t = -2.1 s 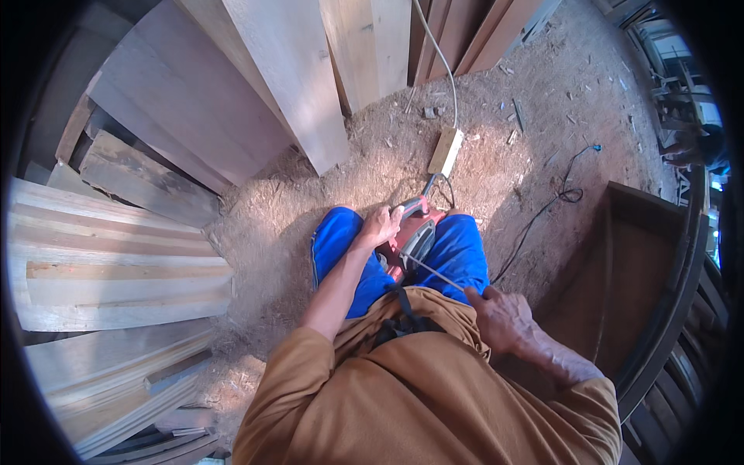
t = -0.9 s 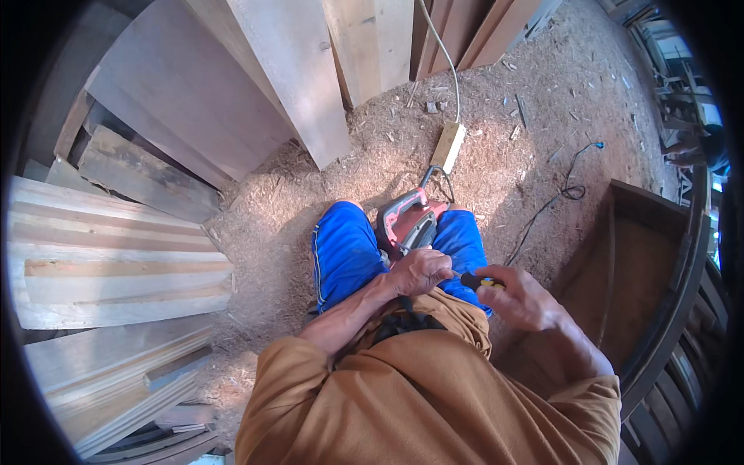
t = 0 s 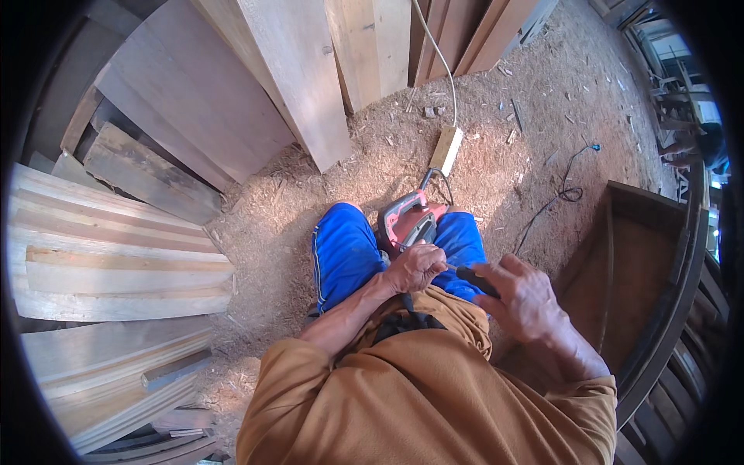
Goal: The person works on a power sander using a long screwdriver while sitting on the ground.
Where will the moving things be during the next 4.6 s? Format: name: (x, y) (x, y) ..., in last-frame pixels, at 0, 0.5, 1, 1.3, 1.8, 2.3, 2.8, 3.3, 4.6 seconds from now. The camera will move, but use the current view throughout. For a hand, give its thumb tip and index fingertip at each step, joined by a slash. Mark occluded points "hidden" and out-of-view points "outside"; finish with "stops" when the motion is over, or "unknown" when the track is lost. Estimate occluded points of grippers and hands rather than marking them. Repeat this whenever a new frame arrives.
long screwdriver with black and yellow handle: (458, 271) (460, 272) (459, 268) (459, 268) (460, 268) (461, 269) (460, 266) (463, 266) (471, 259)
left hand: (448, 267)/(438, 266) (446, 268)/(436, 266) (444, 265)/(436, 264) (443, 263)/(435, 262) (440, 262)/(434, 262) (440, 263)/(437, 260) (437, 258)/(434, 255) (437, 258)/(435, 254) (438, 251)/(441, 242)
right hand: (484, 295)/(486, 268) (486, 298)/(490, 277) (485, 295)/(487, 271) (487, 293)/(495, 269) (492, 294)/(500, 271) (500, 297)/(497, 274) (495, 298)/(484, 270) (494, 294)/(487, 263) (511, 284)/(506, 260)

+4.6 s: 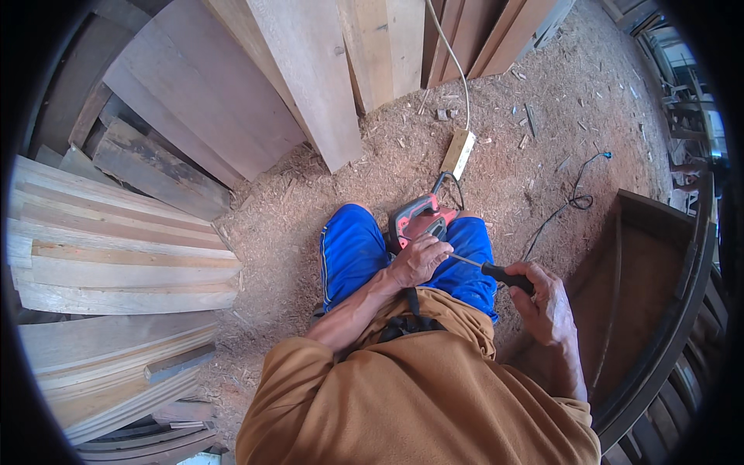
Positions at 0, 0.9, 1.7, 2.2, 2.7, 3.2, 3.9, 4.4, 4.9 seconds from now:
long screwdriver with black and yellow handle: (479, 266) (503, 244) (498, 235) (496, 251) (508, 257) (505, 253) stops
left hand: (446, 257)/(450, 248) (387, 209)/(387, 209) (383, 189)/(382, 184) (379, 179)/(375, 176) (374, 183)/(373, 183) (368, 187)/(367, 186) (386, 189)/(380, 181) (421, 209)/(412, 203) (422, 209)/(417, 209)
right hand: (517, 294)/(513, 269) (537, 267)/(537, 254) (530, 253)/(530, 241) (529, 271)/(529, 260) (539, 277)/(538, 268) (535, 271)/(533, 264) (532, 268)/(530, 261) (535, 266)/(533, 258) (530, 278)/(529, 262)

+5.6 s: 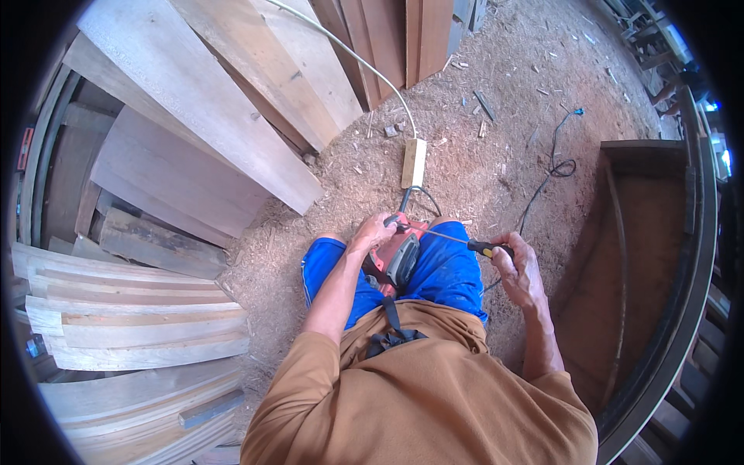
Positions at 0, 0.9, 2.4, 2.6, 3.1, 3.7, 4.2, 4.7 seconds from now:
long screwdriver with black and yellow handle: (464, 243) (458, 248) (459, 246) (460, 245) (461, 245) (464, 244) (466, 247) (472, 256)
right hand: (496, 254)/(495, 247) (489, 273)/(484, 255) (490, 270)/(486, 253) (494, 267)/(489, 251) (496, 264)/(491, 251) (499, 257)/(495, 246) (499, 267)/(493, 252) (500, 278)/(496, 259)

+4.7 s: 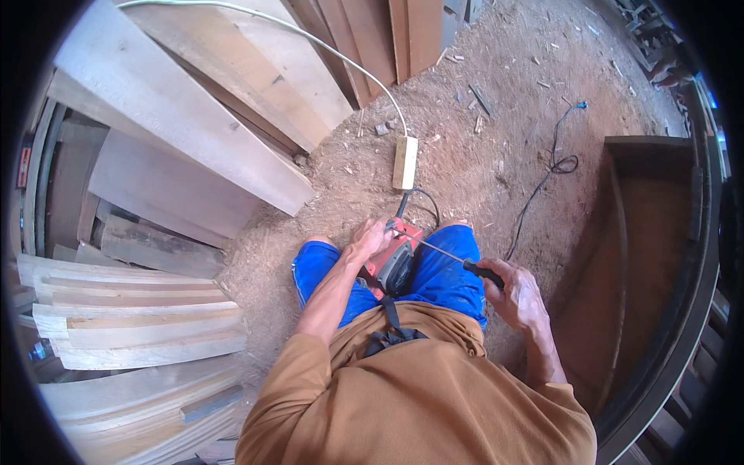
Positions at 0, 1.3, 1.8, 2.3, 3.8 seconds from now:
right hand: (487, 284)/(484, 264) (496, 286)/(489, 269) (495, 278)/(486, 266) (486, 287)/(477, 269) (485, 285)/(464, 260)

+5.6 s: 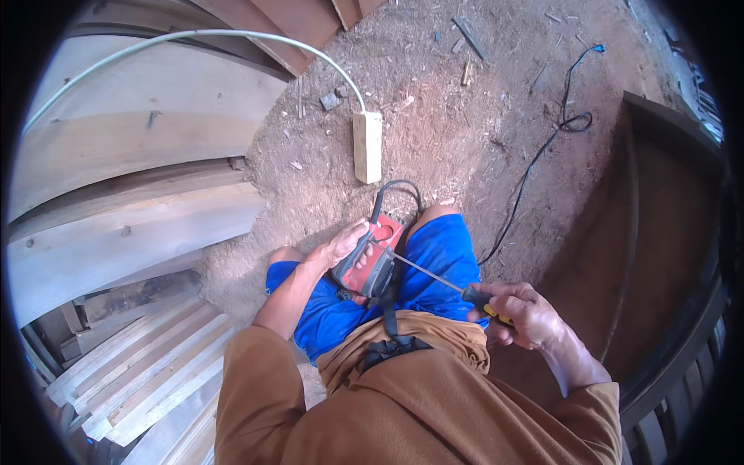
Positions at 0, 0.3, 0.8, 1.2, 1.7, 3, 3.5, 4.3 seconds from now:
long screwdriver with black and yellow handle: (455, 287) (451, 293) (452, 291) (458, 287) (454, 291) (453, 286) (456, 269) (459, 287)
left hand: (365, 222)/(374, 231) (364, 227)/(370, 232) (363, 226)/(369, 234) (365, 223)/(373, 234) (365, 225)/(370, 238) (364, 223)/(371, 237) (371, 238)/(363, 228) (357, 223)/(361, 230)
right hand: (492, 298)/(474, 284) (485, 324)/(470, 294) (486, 331)/(469, 294) (496, 301)/(475, 294) (486, 328)/(470, 289) (488, 322)/(469, 287) (502, 271)/(485, 266) (495, 314)/(485, 293)

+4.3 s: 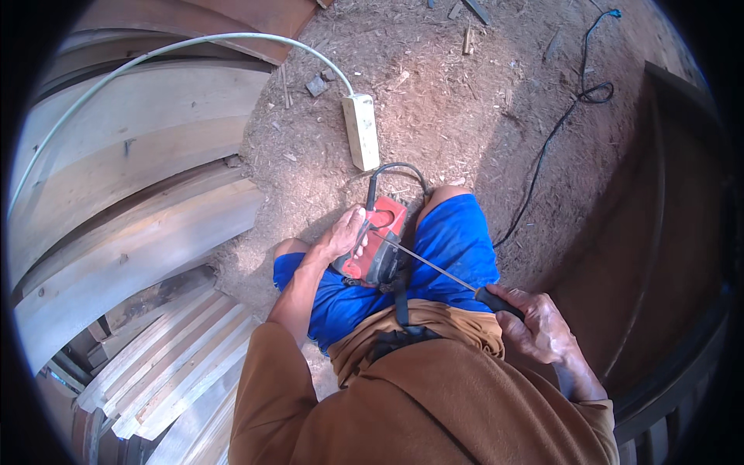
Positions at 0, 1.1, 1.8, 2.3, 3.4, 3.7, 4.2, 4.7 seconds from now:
right hand: (502, 318)/(493, 291) (498, 313)/(485, 286) (499, 313)/(487, 284) (499, 313)/(487, 285) (491, 321)/(474, 294) (491, 326)/(473, 282) (494, 321)/(470, 278) (485, 315)/(470, 275)

